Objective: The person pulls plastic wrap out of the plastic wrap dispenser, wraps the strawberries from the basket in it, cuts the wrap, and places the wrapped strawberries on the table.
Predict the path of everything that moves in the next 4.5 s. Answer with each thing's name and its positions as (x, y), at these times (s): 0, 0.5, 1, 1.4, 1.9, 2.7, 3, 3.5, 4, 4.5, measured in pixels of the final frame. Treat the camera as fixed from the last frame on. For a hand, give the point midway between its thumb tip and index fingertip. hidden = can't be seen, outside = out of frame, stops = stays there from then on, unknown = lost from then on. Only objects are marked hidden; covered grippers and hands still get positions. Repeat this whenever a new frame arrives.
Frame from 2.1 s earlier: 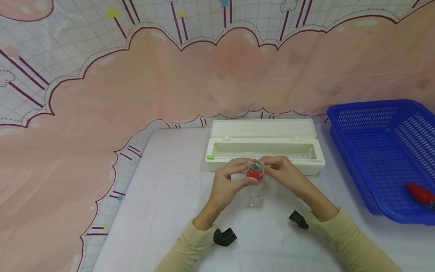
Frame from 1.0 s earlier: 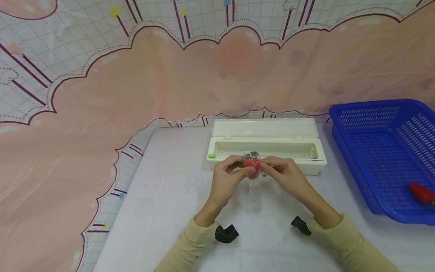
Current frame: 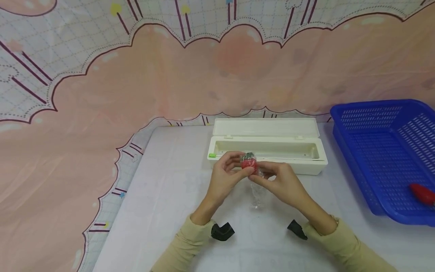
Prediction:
red strawberry in clear plastic wrap: (249, 164) (247, 166) (247, 168) (247, 174) (249, 178) (243, 166) (244, 165) (256, 170) (259, 174) (261, 175)
left hand: (245, 162) (242, 162) (238, 166) (245, 173) (249, 178) (240, 164) (239, 163) (251, 172) stops
right hand: (245, 172) (245, 171) (247, 170) (250, 170) (251, 171) (267, 150) (261, 160) (251, 166) stops

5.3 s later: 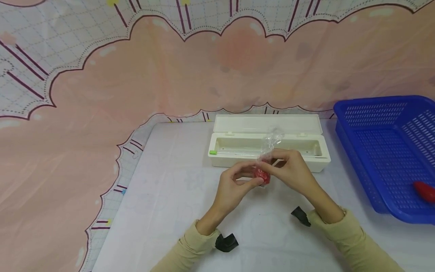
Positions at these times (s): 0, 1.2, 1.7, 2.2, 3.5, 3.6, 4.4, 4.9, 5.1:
red strawberry in clear plastic wrap: (262, 175) (261, 173) (261, 175) (258, 169) (256, 168) (256, 168) (253, 165) (252, 162) (251, 161)
left hand: (256, 172) (253, 174) (252, 174) (250, 171) (253, 173) (253, 173) (250, 167) (244, 160) (245, 159)
right hand: (253, 165) (257, 154) (254, 160) (251, 162) (249, 165) (249, 165) (253, 159) stops

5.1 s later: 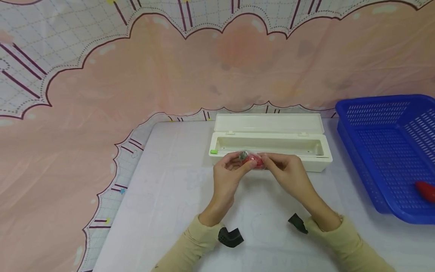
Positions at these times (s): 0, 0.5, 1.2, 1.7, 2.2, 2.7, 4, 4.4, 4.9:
red strawberry in clear plastic wrap: (251, 159) (251, 159) (254, 152) (250, 156) (247, 159) (240, 160) (184, 168) (179, 172) (177, 172)
left hand: (245, 157) (247, 157) (246, 152) (241, 155) (239, 156) (232, 159) (177, 166) (172, 167) (169, 166)
right hand: (255, 158) (247, 164) (250, 158) (248, 159) (247, 157) (242, 160) (265, 163) (276, 165) (284, 164)

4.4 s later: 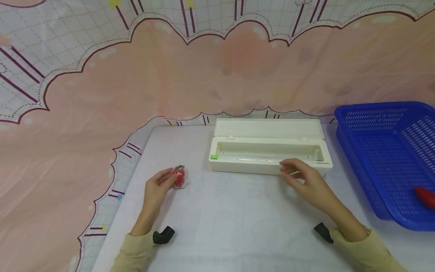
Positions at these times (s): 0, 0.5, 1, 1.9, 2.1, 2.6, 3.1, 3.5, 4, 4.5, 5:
left hand: (171, 172) (168, 171) (183, 159) (232, 148) (239, 151) (239, 156) (239, 153) (238, 149) stops
right hand: (277, 171) (285, 170) (288, 166) (284, 156) (280, 155) (274, 157) (269, 156) (258, 154) (267, 151) (279, 151) (282, 148)

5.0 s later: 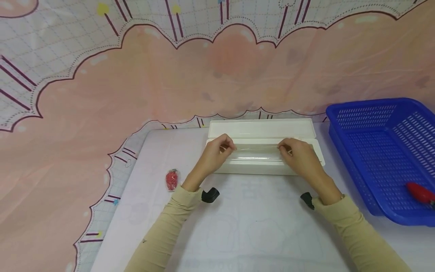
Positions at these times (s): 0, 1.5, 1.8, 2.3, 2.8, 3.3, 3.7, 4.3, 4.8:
clear plastic wrap sheet on its roll: (257, 153) (254, 154) (253, 154) (251, 155) (253, 152) (254, 153) (253, 152) (255, 148) (254, 145)
left hand: (230, 148) (221, 153) (217, 153) (216, 150) (216, 147) (216, 147) (214, 146) (212, 140) (210, 136)
right hand: (275, 147) (277, 148) (279, 147) (276, 160) (280, 156) (283, 158) (282, 152) (284, 138) (287, 135)

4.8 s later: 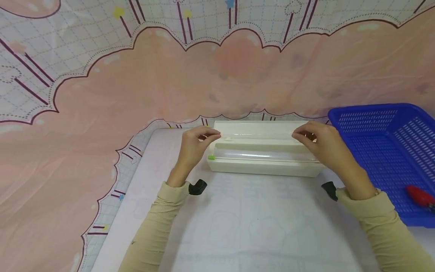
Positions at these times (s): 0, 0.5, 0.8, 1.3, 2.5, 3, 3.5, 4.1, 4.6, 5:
clear plastic wrap sheet on its roll: (258, 144) (261, 144) (263, 140) (263, 137) (267, 133) (268, 133) (270, 133) (272, 134) (271, 143) (272, 155)
left hand: (215, 135) (215, 133) (214, 130) (213, 126) (210, 119) (208, 118) (206, 119) (206, 125) (205, 138) (205, 155)
right hand: (290, 136) (299, 135) (300, 125) (303, 122) (316, 116) (323, 113) (328, 112) (334, 118) (331, 133) (330, 150)

